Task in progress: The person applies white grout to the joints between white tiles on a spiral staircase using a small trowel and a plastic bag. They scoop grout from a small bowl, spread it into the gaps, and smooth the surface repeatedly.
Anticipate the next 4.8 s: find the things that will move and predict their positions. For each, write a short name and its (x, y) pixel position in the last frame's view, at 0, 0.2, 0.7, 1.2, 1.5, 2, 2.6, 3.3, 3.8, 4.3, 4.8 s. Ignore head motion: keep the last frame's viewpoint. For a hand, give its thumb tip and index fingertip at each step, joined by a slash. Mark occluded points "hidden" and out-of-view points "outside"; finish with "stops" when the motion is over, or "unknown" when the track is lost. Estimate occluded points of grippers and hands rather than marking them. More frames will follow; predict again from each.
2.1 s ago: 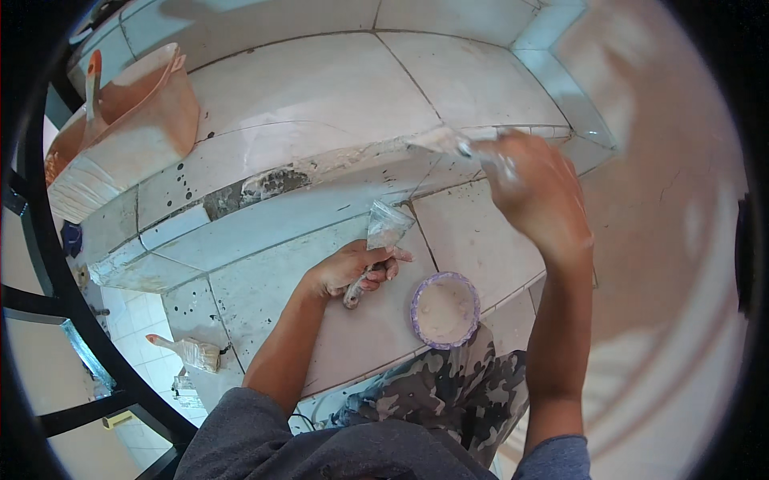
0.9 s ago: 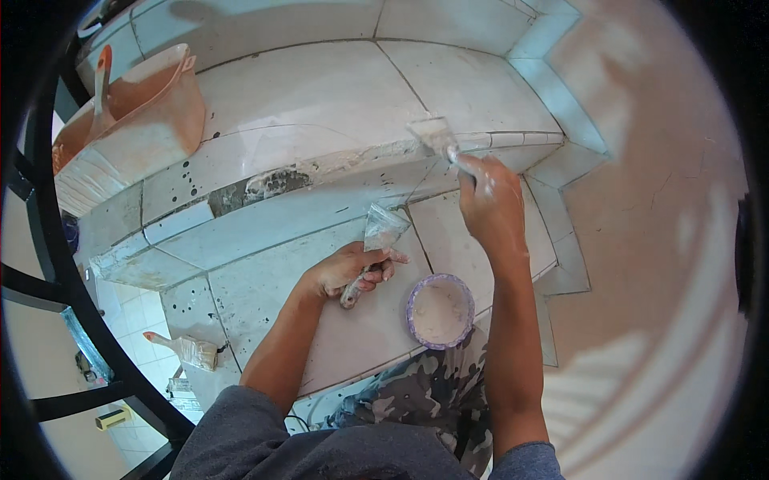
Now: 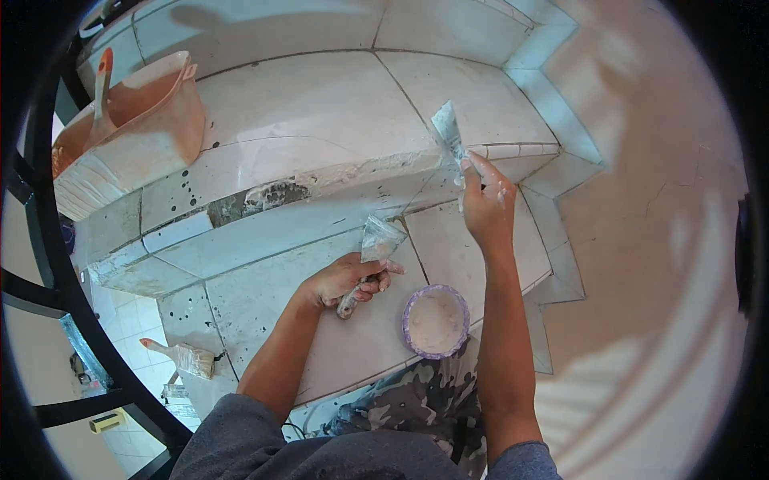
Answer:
metal putty knife: (458, 154) (423, 168) (495, 195) (580, 307) (582, 319) (568, 324) (562, 322) stops
metal putty knife: (371, 263) (368, 264) (374, 268) (354, 72) (378, 85) (402, 130) (356, 148) (267, 100) (241, 176) (259, 165) (246, 179)
left hand: (387, 262)/(399, 271) (384, 263)/(396, 271) (376, 266)/(387, 272) (345, 65)/(334, 69) (381, 65)/(382, 66) (397, 107)/(400, 105) (344, 133)/(344, 130) (234, 108)/(230, 110) (218, 190)/(225, 168) (247, 137)/(250, 132) (230, 164)/(212, 173)
right hand: (465, 167)/(464, 156) (444, 181)/(441, 166) (503, 207)/(489, 200) (587, 318)/(577, 314) (587, 332)/(579, 322) (574, 334)/(565, 325) (566, 335)/(558, 329) (569, 337)/(559, 334) stops

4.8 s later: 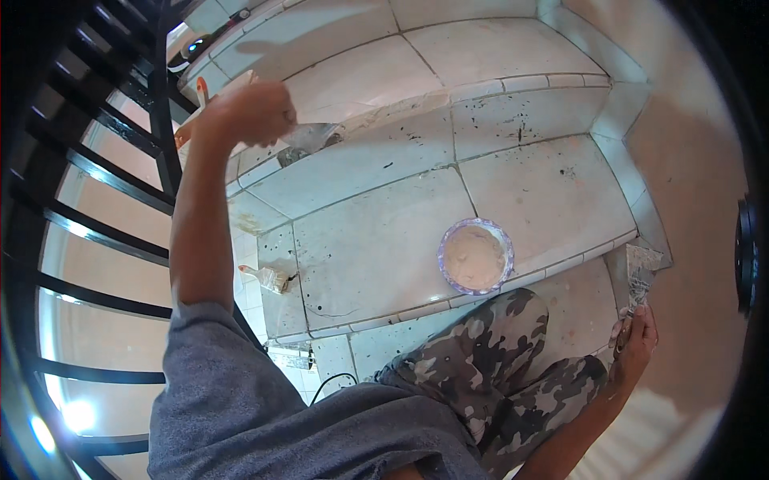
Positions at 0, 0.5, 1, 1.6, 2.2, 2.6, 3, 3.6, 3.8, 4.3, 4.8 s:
metal putty knife: (638, 293) (516, 269) (479, 259) (490, 271) (475, 270) (478, 282) (466, 269) (470, 272) (469, 277) (487, 293) (480, 268)
metal putty knife: (294, 134) (409, 237) (429, 230) (444, 226) (449, 214) (453, 219) (454, 215) (464, 223) (463, 228) (472, 238) (456, 226)
small purple-rimmed bowl of grout: (475, 256) (475, 256) (473, 252) (471, 261) (464, 262) (460, 264) (459, 263) (461, 266) (459, 269) (467, 274) (455, 268)
left hand: (281, 126)/(273, 134) (423, 236)/(418, 248) (444, 237)/(439, 240) (453, 237)/(448, 234) (458, 231)/(459, 230) (459, 234)/(464, 229) (463, 232)/(466, 228) (465, 236)/(471, 231) (467, 237)/(473, 233) (466, 244)/(474, 238) (455, 237)/(455, 233)
right hand: (639, 305)/(630, 303) (528, 281)/(529, 265) (493, 284)/(486, 268) (514, 294)/(502, 283) (487, 295)/(475, 277) (502, 303)/(485, 285) (480, 295)/(473, 277) (485, 293)/(478, 278) (489, 300)/(476, 282) (504, 317)/(491, 302) (503, 301)/(492, 277)

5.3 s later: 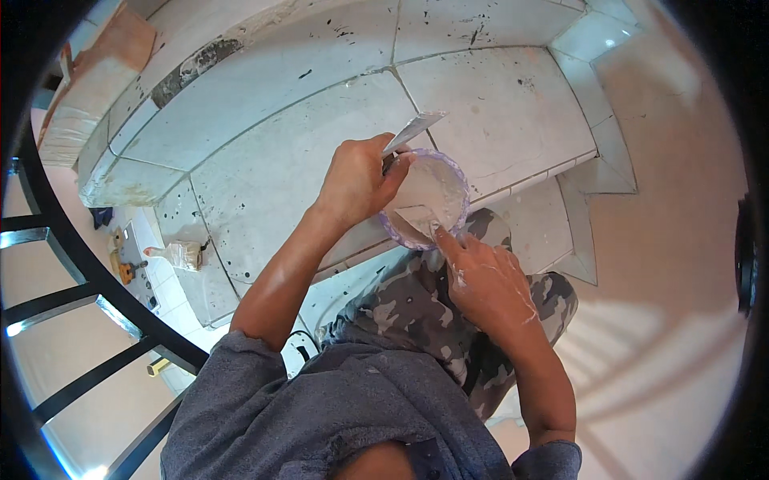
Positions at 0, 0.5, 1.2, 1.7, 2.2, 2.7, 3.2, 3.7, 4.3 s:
metal putty knife: (430, 228) (463, 210) (433, 240) (430, 219) (425, 211) (435, 220) (434, 223) (432, 228) (429, 230)
metal putty knife: (396, 143) (393, 152) (379, 170) (352, 161) (355, 157) (366, 156) (374, 158) (377, 164) (378, 167)
left hand: (408, 160)/(396, 158) (409, 162)/(399, 155) (402, 169)/(395, 160) (387, 158)/(385, 156) (390, 157)/(390, 159) (396, 160)/(396, 160) (400, 159)/(398, 157) (401, 164)/(395, 167) (402, 166)/(394, 169)
right hand: (458, 267)/(445, 233) (476, 243)/(478, 228) (439, 261)/(446, 253) (442, 246)/(444, 233) (437, 231)/(434, 221) (446, 235)/(446, 231) (438, 238)/(437, 207) (440, 237)/(430, 243) (438, 239)/(427, 237)

